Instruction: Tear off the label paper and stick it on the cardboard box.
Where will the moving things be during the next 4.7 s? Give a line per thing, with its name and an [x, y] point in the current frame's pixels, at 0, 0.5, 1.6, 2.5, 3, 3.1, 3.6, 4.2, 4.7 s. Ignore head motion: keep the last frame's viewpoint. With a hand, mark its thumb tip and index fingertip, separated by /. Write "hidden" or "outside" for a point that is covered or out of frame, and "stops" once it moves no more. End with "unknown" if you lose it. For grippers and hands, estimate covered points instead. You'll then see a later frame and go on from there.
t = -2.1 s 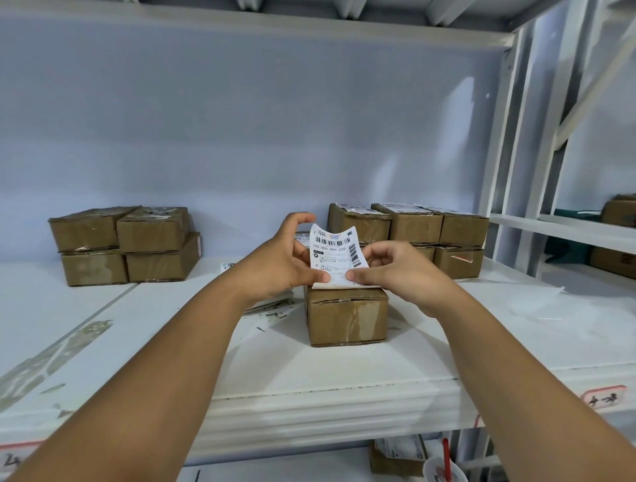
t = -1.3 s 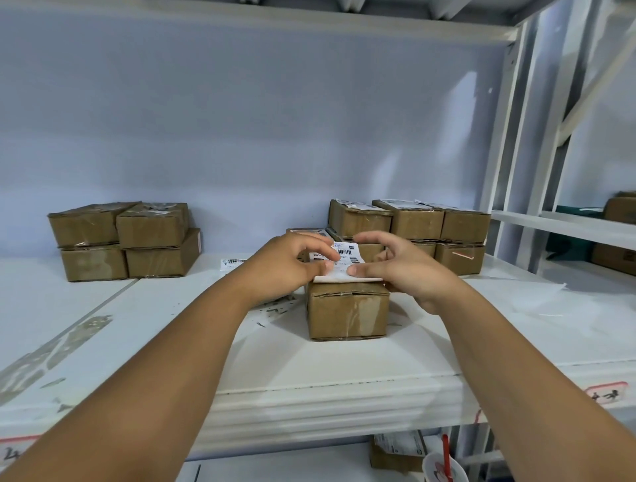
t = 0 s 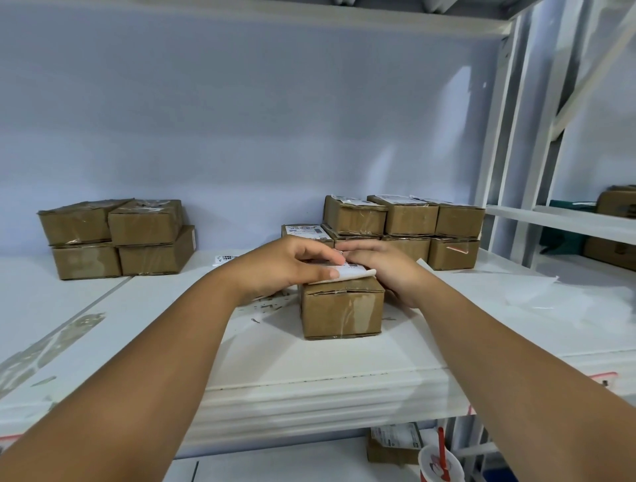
small taped cardboard box: [341, 301] [341, 301] [342, 287] [317, 224] [286, 205] [292, 209] [311, 220] stops
white shipping label: [346, 270] [350, 275] [333, 255] [315, 203] [282, 184] [290, 188] [308, 204] stops
left hand: [341, 276]/[352, 263] [346, 271]/[381, 274] [302, 243]/[288, 214] [306, 222]/[300, 196] [269, 181]/[262, 182] [294, 204]/[275, 188] [297, 223]/[281, 191] [290, 236]/[302, 237] [295, 238]/[299, 235]
right hand: [340, 256]/[331, 248] [345, 256]/[331, 252] [345, 240]/[341, 240] [339, 228]/[341, 207] [306, 198]/[305, 199] [311, 198]/[308, 203] [331, 233]/[335, 221] [329, 238]/[320, 231] [323, 248]/[318, 230]

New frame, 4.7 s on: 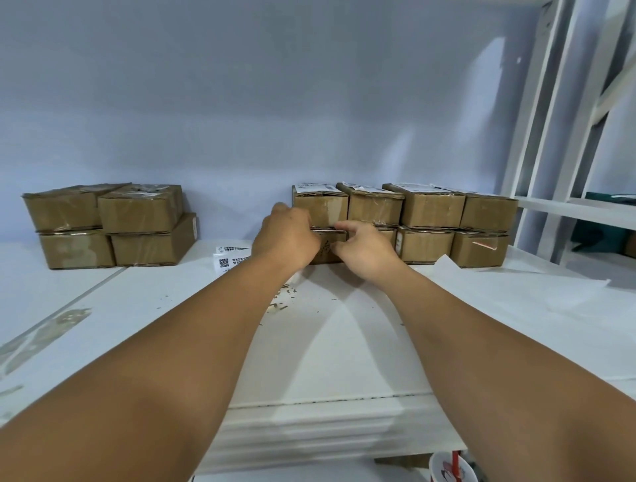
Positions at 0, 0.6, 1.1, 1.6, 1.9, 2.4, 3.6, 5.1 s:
cardboard box marked 4-2: [141, 208] [141, 208] [137, 204] [152, 178] [267, 158] [320, 211] [349, 298] [353, 302]
left hand: [304, 228]/[308, 225] [192, 218]/[205, 204] [162, 226]/[148, 184] [187, 206]/[173, 163] [281, 218]/[280, 166] [320, 171]/[308, 138] [245, 282]/[270, 274] [236, 200]/[233, 179]
right hand: [334, 240]/[329, 220] [296, 255]/[293, 264] [274, 262]/[274, 266] [293, 251]/[290, 257] [321, 186]/[306, 197] [328, 200]/[341, 180] [340, 251]/[332, 246] [269, 243]/[259, 253]

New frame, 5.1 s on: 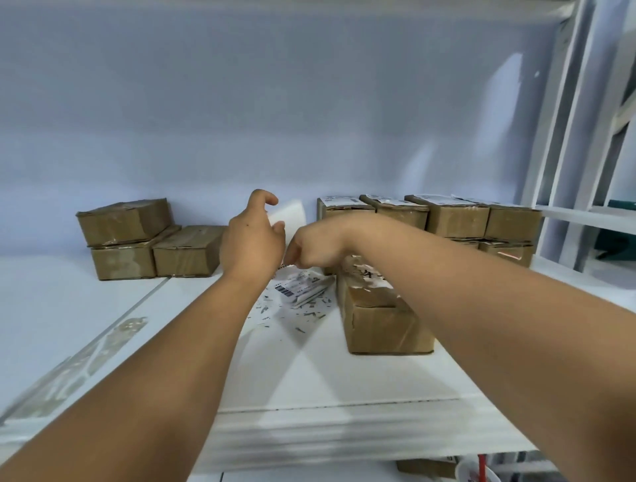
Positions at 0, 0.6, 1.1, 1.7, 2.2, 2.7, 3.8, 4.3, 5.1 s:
white shipping label: [287, 225] [218, 217] [275, 189] [293, 201] [310, 202] [327, 205] [320, 226] [315, 218] [294, 206]
translucent label backing paper: hidden hidden hidden hidden hidden hidden [343, 219] [369, 222] [414, 228]
stack of shipping labels: [301, 287] [290, 288] [314, 283] stops
left hand: [275, 217]/[272, 197] [188, 203]/[176, 186] [254, 188]/[260, 188] [317, 215]/[328, 225] [342, 223]/[327, 212] [336, 225]/[333, 201] [299, 196]/[308, 210] [283, 189]/[295, 200] [277, 179]/[284, 193]
right hand: [305, 256]/[294, 264] [308, 272]/[293, 286] [296, 177]/[282, 204] [341, 195]/[339, 205] [341, 222]/[339, 215] [344, 225]/[329, 214] [355, 218]/[357, 223] [392, 205]/[388, 205] [446, 232]/[445, 212]

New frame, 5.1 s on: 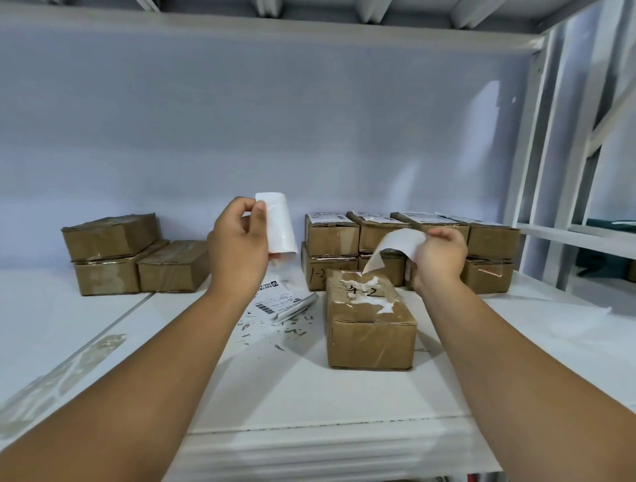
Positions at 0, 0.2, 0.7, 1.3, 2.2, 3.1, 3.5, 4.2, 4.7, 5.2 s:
white shipping label: [276, 224] [297, 220] [400, 229] [389, 241] [367, 210] [389, 230] [388, 227] [375, 227] [359, 254] [372, 263]
translucent label backing paper: [396, 245] [386, 250] [455, 255] [490, 304] hidden hidden hidden hidden hidden hidden
left hand: [259, 198]/[266, 211] [277, 193]/[283, 215] [389, 196]/[387, 217] [372, 209]/[368, 231] [341, 191]/[348, 218] [363, 217]/[378, 204] [377, 230]/[399, 212] [362, 228]/[370, 202] [347, 250]/[356, 239] [341, 249]/[336, 222]
right hand: [428, 249]/[426, 230] [420, 249]/[405, 228] [493, 254]/[481, 234] [524, 290]/[513, 293] [366, 250]/[366, 199] [391, 240]/[385, 231] [404, 206]/[379, 224] [389, 245]/[410, 217] [380, 269]/[365, 254] [380, 265]/[372, 263]

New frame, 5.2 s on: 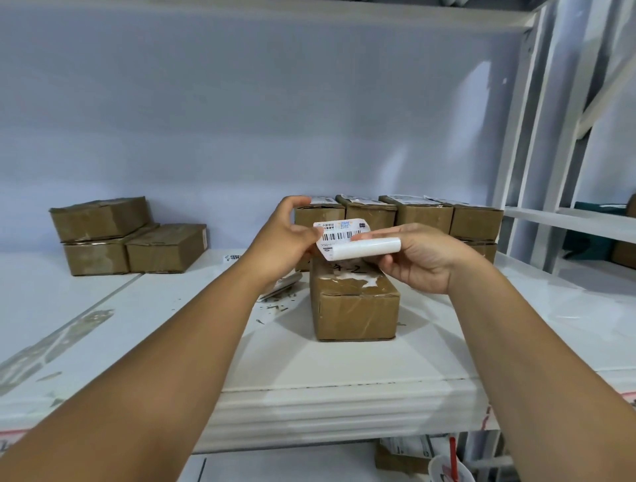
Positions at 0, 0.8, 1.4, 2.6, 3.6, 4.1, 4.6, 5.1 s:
white shipping label: [352, 241] [354, 251] [352, 255] [354, 264] [359, 275] [364, 285] [373, 287] [361, 286]
left hand: [322, 227]/[317, 201] [326, 253]/[332, 208] [333, 266]/[341, 231] [336, 254]/[341, 256] [358, 270]/[374, 271] [370, 286]/[403, 287] [365, 293]/[396, 302] [348, 305]/[384, 282]
right hand: [360, 243]/[351, 241] [366, 259]/[354, 250] [360, 259]/[346, 254] [360, 269]/[345, 257] [356, 261]/[344, 253] [361, 254]/[354, 252] stops

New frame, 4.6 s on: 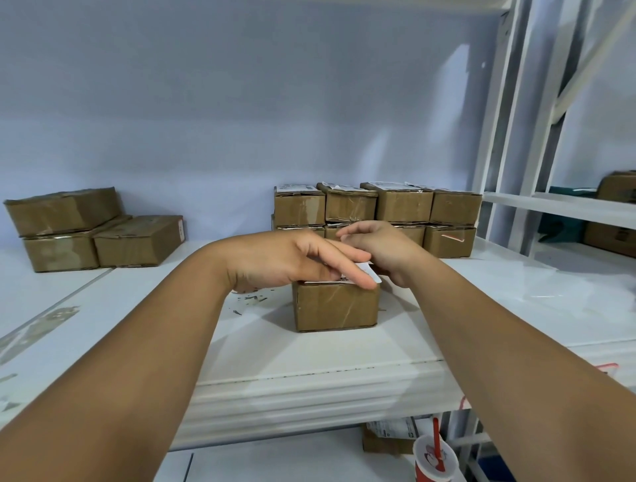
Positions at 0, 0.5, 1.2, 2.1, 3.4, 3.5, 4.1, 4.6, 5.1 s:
cardboard box marked 4-2: [335, 295] [335, 295] [329, 286] [357, 235] [218, 202] [223, 205] [238, 216] [234, 207] [242, 235]
white shipping label: [353, 273] [340, 273] [331, 261] [362, 221] [219, 188] [225, 192] [242, 203] [240, 197] [245, 221]
stack of shipping labels: hidden hidden hidden hidden [232, 268] [230, 270] [208, 285] [200, 290] [205, 298]
left hand: [343, 278]/[374, 287] [325, 291]/[363, 267] [335, 248]/[326, 237] [341, 237]/[339, 210] [210, 194]/[209, 201] [215, 195]/[214, 204] [224, 204]/[226, 215] [222, 197]/[224, 209] [225, 226]/[226, 234]
right hand: [342, 238]/[334, 237] [339, 239]/[333, 238] [347, 236]/[346, 246] [381, 188]/[369, 194] [211, 292]/[223, 261] [213, 292]/[224, 268] [198, 267]/[211, 276] [190, 290]/[203, 275] [196, 285]/[203, 289]

